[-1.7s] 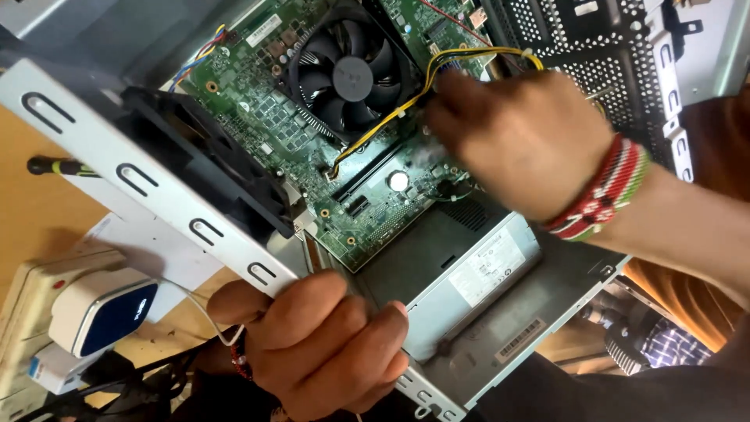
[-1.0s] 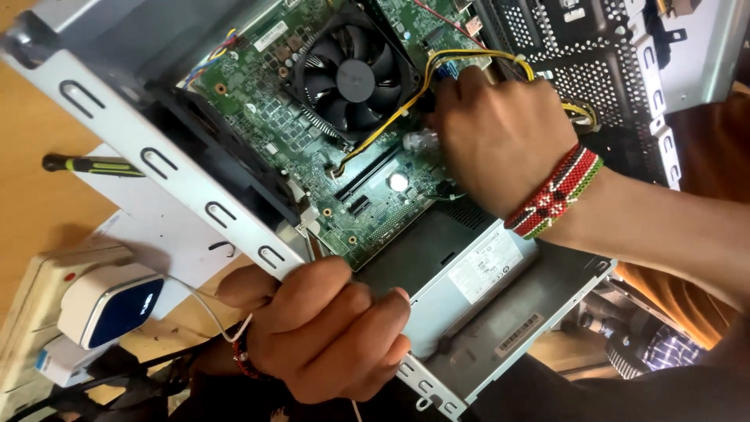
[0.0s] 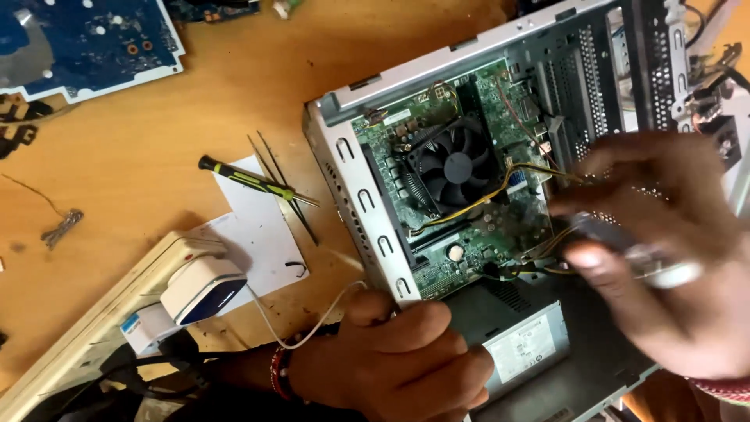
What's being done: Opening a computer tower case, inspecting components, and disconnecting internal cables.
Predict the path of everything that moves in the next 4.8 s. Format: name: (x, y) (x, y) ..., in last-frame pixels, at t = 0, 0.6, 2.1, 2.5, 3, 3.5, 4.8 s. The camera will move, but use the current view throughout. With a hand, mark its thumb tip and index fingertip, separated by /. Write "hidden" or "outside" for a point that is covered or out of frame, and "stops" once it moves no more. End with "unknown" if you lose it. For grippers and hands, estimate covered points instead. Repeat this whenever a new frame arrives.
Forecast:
clear-handled screwdriver: (615, 240) (463, 143) (435, 137) (438, 127) hidden hidden hidden
left hand: (475, 377)/(468, 364) (472, 380)/(468, 360) (466, 371)/(474, 350) (462, 377)/(467, 352) (454, 368)/(466, 345) (463, 371)/(463, 334) (463, 365)/(463, 328)
right hand: (560, 243)/(553, 225) (452, 146)/(463, 118) (474, 146)/(428, 125) (468, 138)/(472, 149) (482, 147)/(483, 154) (443, 149)/(431, 134) (450, 165)/(473, 159)

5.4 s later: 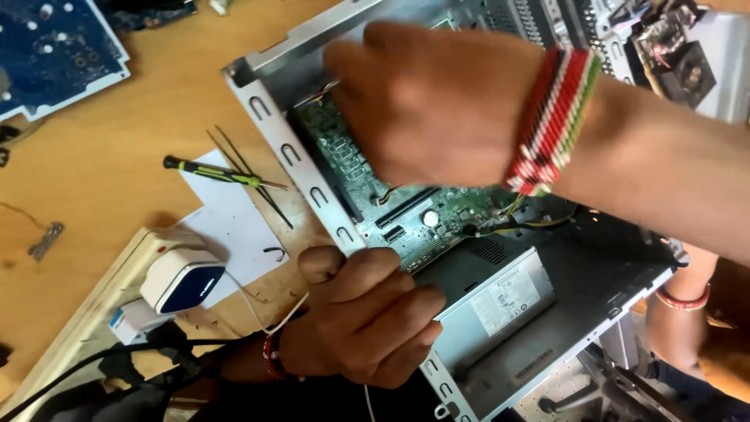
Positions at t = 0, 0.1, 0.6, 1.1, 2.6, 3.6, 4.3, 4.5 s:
clear-handled screwdriver: hidden hidden (375, 95) hidden hidden (375, 74) (393, 95) hidden
right hand: (405, 102)/(417, 87) (414, 122)/(437, 106) (363, 129)/(350, 79) (412, 125)/(414, 113) (412, 89)/(381, 87) (405, 118)/(363, 114) (387, 127)/(373, 67) (388, 117)/(378, 91)

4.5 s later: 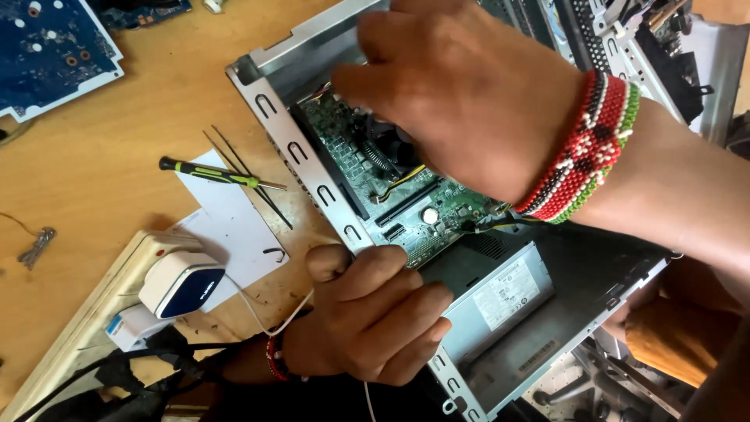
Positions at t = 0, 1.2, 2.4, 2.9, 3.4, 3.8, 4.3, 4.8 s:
open computer tower case: (451, 188) (444, 198) (421, 189) (394, 188) (396, 189) (444, 186) (470, 192) (467, 195)
clear-handled screwdriver: hidden hidden (371, 104) (363, 102) (369, 102) (389, 73) (397, 52) (390, 70)
left hand: (441, 319)/(438, 292) (444, 319)/(438, 295) (441, 327)/(434, 300) (428, 322)/(406, 307) (432, 323)/(413, 306) (447, 316)/(444, 291) (455, 323)/(458, 296) (454, 321)/(453, 296)
right hand: (387, 115)/(375, 90) (387, 130)/(362, 134) (426, 115)/(391, 111) (374, 120)/(371, 100) (382, 100)/(403, 98) (384, 93)/(395, 89) (420, 87)/(389, 81) (390, 132)/(403, 117)

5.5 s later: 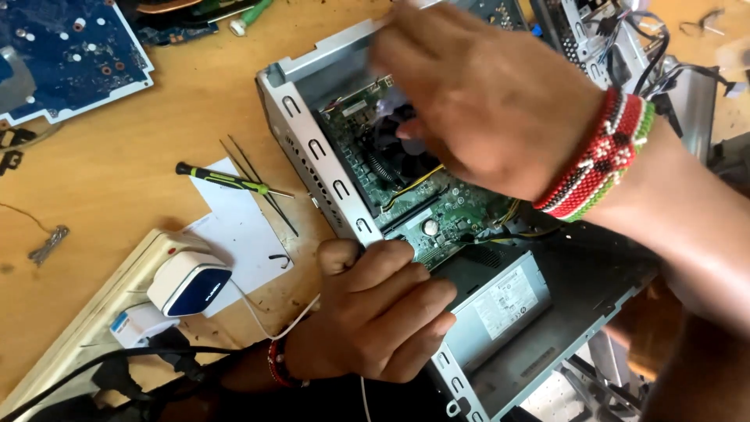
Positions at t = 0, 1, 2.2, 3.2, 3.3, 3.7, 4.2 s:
clear-handled screwdriver: (393, 101) (411, 111) (532, 131) (518, 140) (518, 140) (519, 151) (516, 152)
right hand: (402, 116)/(410, 86) (425, 124)/(407, 90) (527, 123)/(543, 118) (526, 133)/(540, 136) (524, 134)/(537, 129) (514, 156)/(529, 146) (512, 177)/(512, 161)

